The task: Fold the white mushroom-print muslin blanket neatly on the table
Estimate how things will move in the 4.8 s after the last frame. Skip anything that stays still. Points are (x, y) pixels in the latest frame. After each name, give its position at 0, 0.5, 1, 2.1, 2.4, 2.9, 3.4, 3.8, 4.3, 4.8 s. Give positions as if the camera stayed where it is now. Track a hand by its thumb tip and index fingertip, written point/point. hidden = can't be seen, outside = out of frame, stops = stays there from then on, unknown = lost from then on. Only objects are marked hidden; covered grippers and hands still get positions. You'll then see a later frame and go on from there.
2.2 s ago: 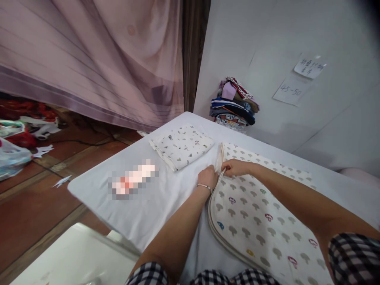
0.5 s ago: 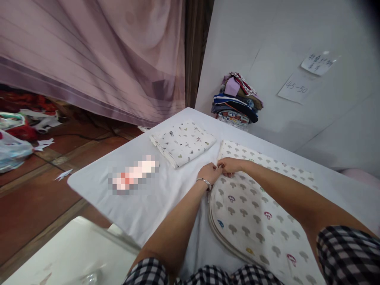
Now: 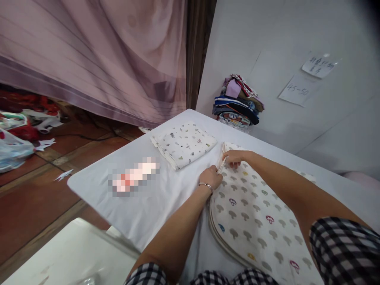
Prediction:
white mushroom-print muslin blanket: (266, 203) (265, 200) (266, 200) (265, 195) stops
right hand: (225, 165)/(223, 162) (225, 159)/(223, 156) (224, 155)/(222, 156) (225, 143)/(225, 144) (229, 143)/(228, 143) (230, 143)/(228, 142) (219, 143)/(219, 141) (221, 145)/(220, 143) (222, 138)/(220, 139) (223, 144)/(222, 141)

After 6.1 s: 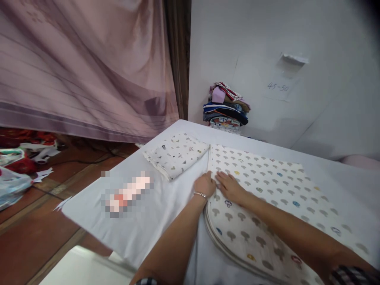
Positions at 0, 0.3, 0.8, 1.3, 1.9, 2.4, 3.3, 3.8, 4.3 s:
white mushroom-print muslin blanket: (261, 196) (267, 201) (271, 201) (270, 199) (267, 199) (266, 199) stops
left hand: (212, 180)/(211, 174) (211, 180)/(210, 173) (211, 169)/(208, 169) (212, 165)/(209, 165) (208, 163)/(205, 163) (211, 161)/(207, 161) (210, 157)/(208, 160) (211, 153)/(210, 156) (211, 155)/(208, 156)
right hand: (218, 185)/(215, 177) (243, 259)/(231, 234) outside/(233, 252) outside/(232, 251) (244, 280)/(232, 253) (244, 279)/(233, 254) (243, 274)/(234, 254) (244, 261)/(234, 254) (244, 261)/(235, 254)

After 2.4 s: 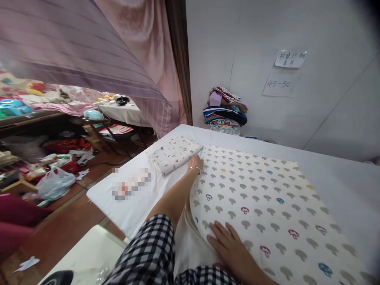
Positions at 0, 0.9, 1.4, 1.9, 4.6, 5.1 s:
right hand: (217, 263)/(207, 240) (217, 259)/(208, 240) (218, 248)/(210, 241) (217, 247)/(210, 241) (218, 254)/(207, 239) (221, 254)/(207, 239)

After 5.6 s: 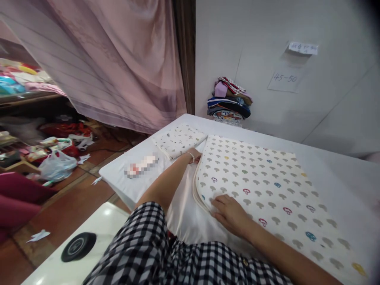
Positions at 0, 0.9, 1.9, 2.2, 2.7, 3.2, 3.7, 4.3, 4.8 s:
white mushroom-print muslin blanket: (255, 182) (247, 180) stops
right hand: (214, 212)/(210, 205) (200, 165)/(203, 167) (201, 165)/(202, 166) (204, 165)/(204, 165) (203, 166)/(203, 165) (204, 166)/(203, 165) (202, 167)/(202, 165) (206, 157)/(202, 155) (206, 156)/(205, 157)

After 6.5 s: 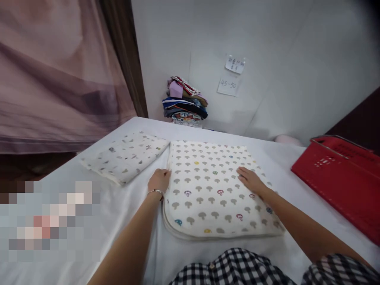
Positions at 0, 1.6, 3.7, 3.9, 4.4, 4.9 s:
white mushroom-print muslin blanket: (214, 182) (223, 180) (225, 177) (224, 177) (220, 179) (215, 181)

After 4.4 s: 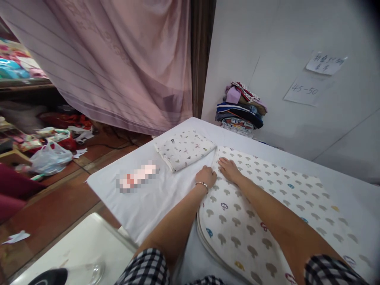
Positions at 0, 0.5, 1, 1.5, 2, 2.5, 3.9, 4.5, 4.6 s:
white mushroom-print muslin blanket: (266, 206) (259, 205) (258, 204) (264, 206) (269, 210) (273, 210) (272, 207) (274, 209) (277, 212)
left hand: (214, 172)/(211, 174) (214, 172)/(212, 173) (215, 172)/(212, 173) (215, 172)/(212, 172) (213, 175)/(210, 176) (213, 171)/(210, 171) (213, 165)/(209, 166) (210, 177)/(208, 173) (208, 182)/(205, 178)
right hand: (221, 167)/(217, 163) (216, 163)/(215, 157) (218, 154)/(217, 151) (218, 166)/(215, 162) (227, 240)/(221, 217) (224, 273)/(211, 244) stops

